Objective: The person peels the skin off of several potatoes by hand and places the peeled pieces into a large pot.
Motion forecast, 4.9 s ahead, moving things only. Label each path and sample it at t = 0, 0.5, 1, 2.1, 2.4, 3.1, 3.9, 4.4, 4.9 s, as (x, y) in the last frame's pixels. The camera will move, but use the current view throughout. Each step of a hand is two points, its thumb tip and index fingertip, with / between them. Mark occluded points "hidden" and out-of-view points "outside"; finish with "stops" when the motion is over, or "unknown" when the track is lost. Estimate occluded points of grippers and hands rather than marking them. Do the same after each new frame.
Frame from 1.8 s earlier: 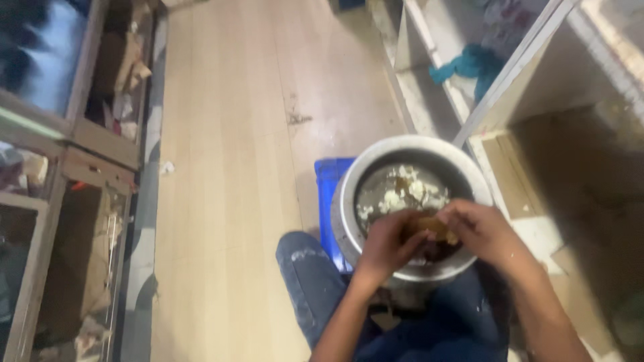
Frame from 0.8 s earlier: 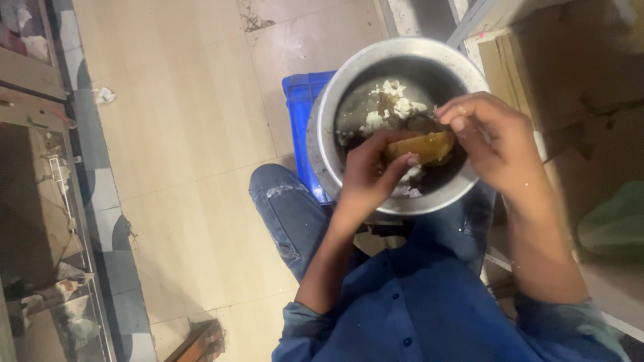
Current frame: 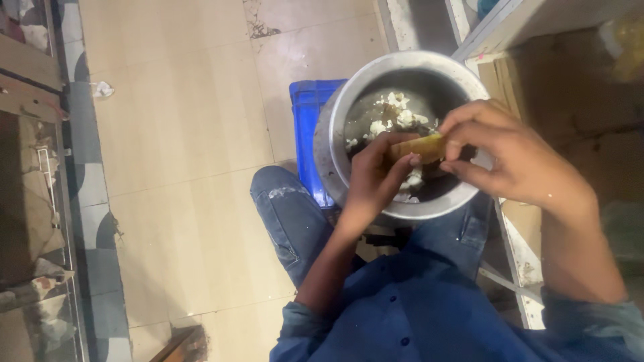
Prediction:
long yellow potato piece: (419, 150) (414, 150) (410, 147) (408, 123) (410, 118) (407, 118) (398, 117) (391, 114) (389, 111)
left hand: (418, 158)/(416, 139) (416, 157)/(412, 137) (415, 153)/(412, 135) (386, 135)/(394, 122) (396, 141)/(398, 110) (400, 143)/(399, 108) (391, 140)/(392, 109) (387, 136)/(386, 104) (379, 134)/(381, 103)
right hand: (450, 170)/(453, 161) (437, 144)/(438, 134) (434, 152)/(433, 133) (458, 173)/(430, 150) (423, 152)/(432, 140) (422, 142)/(429, 132) (423, 135)/(407, 122) (402, 141)/(394, 131) (419, 158)/(416, 151)

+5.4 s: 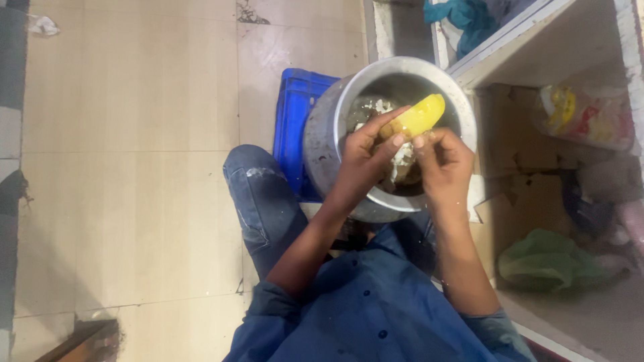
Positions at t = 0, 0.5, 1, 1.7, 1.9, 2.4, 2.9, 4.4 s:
long yellow potato piece: (415, 118) (413, 121) (422, 147) (417, 156) (418, 155) (423, 142) (437, 140) (430, 152)
left hand: (400, 137)/(405, 111) (397, 137)/(401, 113) (411, 148)/(410, 128) (399, 140)/(397, 136) (395, 154)/(402, 140) (406, 164)/(413, 148) (403, 143)/(405, 132) (419, 147)/(418, 130)
right hand: (415, 138)/(417, 143) (417, 165)/(414, 153) (456, 134)/(436, 136) (428, 155)/(413, 140) (421, 156)/(412, 142) (429, 146)/(421, 136) (451, 143)/(442, 134) (420, 168)/(440, 141)

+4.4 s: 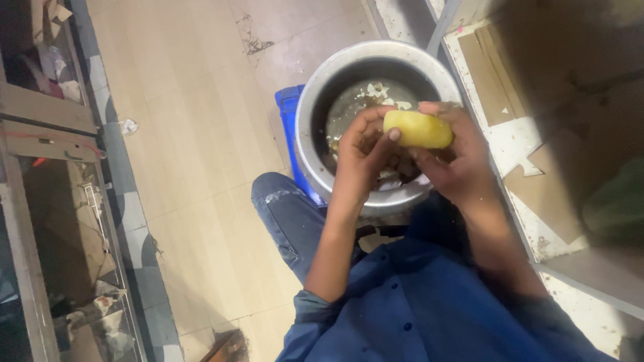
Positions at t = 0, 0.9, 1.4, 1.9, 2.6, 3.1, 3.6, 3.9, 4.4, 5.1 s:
long yellow potato piece: (418, 130) (398, 121) (450, 89) hidden hidden hidden hidden hidden hidden hidden
left hand: (397, 131)/(395, 109) (367, 133)/(372, 110) (413, 104)/(414, 75) outside (343, 128)/(327, 103) (346, 125)/(336, 98) (351, 124)/(339, 98) (378, 221)/(378, 160) (251, 129)/(242, 121) (273, 123)/(265, 120)
right hand: (415, 149)/(426, 112) (440, 155)/(440, 132) (458, 155)/(458, 123) (509, 167)/(509, 141) (415, 198)/(422, 151) (468, 179)/(474, 113) (484, 191)/(489, 144) (399, 155)/(397, 104) (385, 159)/(392, 158) (401, 180)/(403, 179)

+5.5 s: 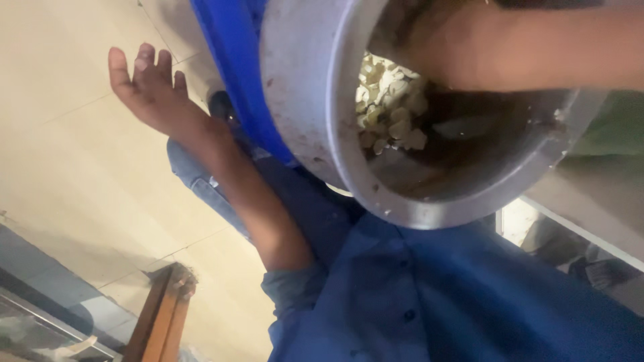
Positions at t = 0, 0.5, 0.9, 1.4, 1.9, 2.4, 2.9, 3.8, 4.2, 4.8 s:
small brown-skinned potato piece: hidden hidden hidden (581, 82) (441, 101) (392, 67) (407, 65) (493, 133) (455, 98) (478, 97)
left hand: (140, 66)/(116, 55) (147, 75)/(127, 67) (135, 82)/(108, 70) (319, 230)/(286, 205) (449, 131)/(431, 75) (414, 111)/(394, 47) (412, 109)/(399, 43) (463, 131)/(494, 105) (460, 121)/(456, 76) (459, 118)/(456, 72)
right hand: (370, 113)/(365, 105) (367, 94)/(360, 83) (416, 74)/(392, 53) (593, 46)/(565, 58) (478, 133)/(479, 97) (490, 113)/(500, 71) (496, 99)/(490, 71) (514, 149)/(548, 123) (640, 100)/outside (533, 86)/(551, 69)

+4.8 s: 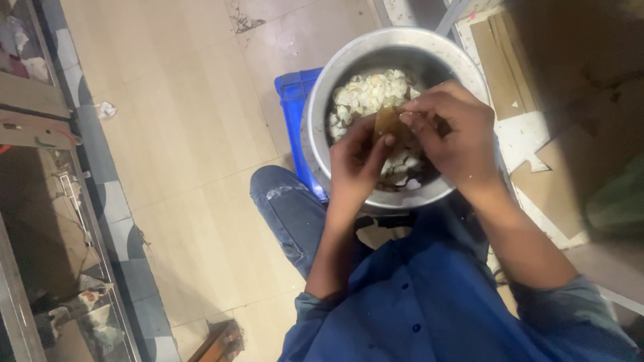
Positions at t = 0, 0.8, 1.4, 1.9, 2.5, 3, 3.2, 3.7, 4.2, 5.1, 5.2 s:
small brown-skinned potato piece: (390, 123) (386, 119) (385, 120) (381, 119) (387, 124) (385, 122) (392, 120) (389, 120) (377, 111) stops
left hand: (390, 138)/(388, 117) (390, 135)/(386, 113) (393, 137)/(387, 113) (390, 133)/(384, 112) (392, 136)/(387, 113) (389, 136)/(383, 109) (393, 136)/(386, 110) (392, 132)/(383, 106) (382, 122)/(377, 101) stops
right hand: (408, 115)/(408, 105) (400, 113)/(403, 94) (393, 112)/(396, 101) (396, 113)/(395, 108) (402, 111)/(396, 107) (393, 123)/(386, 107) (414, 115)/(391, 103) (410, 111)/(393, 99) (396, 123)/(389, 115) (395, 109)/(392, 89) (394, 103)/(391, 89)

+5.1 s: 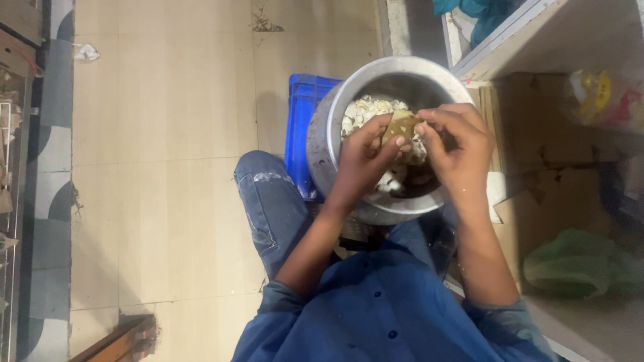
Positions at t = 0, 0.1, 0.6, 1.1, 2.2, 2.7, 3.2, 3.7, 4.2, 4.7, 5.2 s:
small brown-skinned potato piece: (401, 129) (399, 129) (399, 129) (394, 124) (393, 126) (397, 128) (395, 126) (389, 120) stops
left hand: (401, 140)/(405, 119) (402, 141)/(405, 119) (404, 140)/(402, 119) (397, 134)/(399, 116) (394, 136)/(391, 115) (399, 139)/(394, 118) (398, 136)/(389, 116) (390, 130)/(379, 112) (393, 132)/(380, 112) (402, 142)/(385, 91) (397, 140)/(383, 94)
right hand: (419, 130)/(424, 112) (419, 125)/(423, 112) (421, 120)/(427, 112) (417, 134)/(423, 128) (410, 131)/(411, 125) (419, 134)/(418, 129) (413, 128)/(415, 124) (407, 129)/(412, 123) (411, 134)/(413, 129) (417, 122)/(415, 123) (400, 135)/(408, 128)

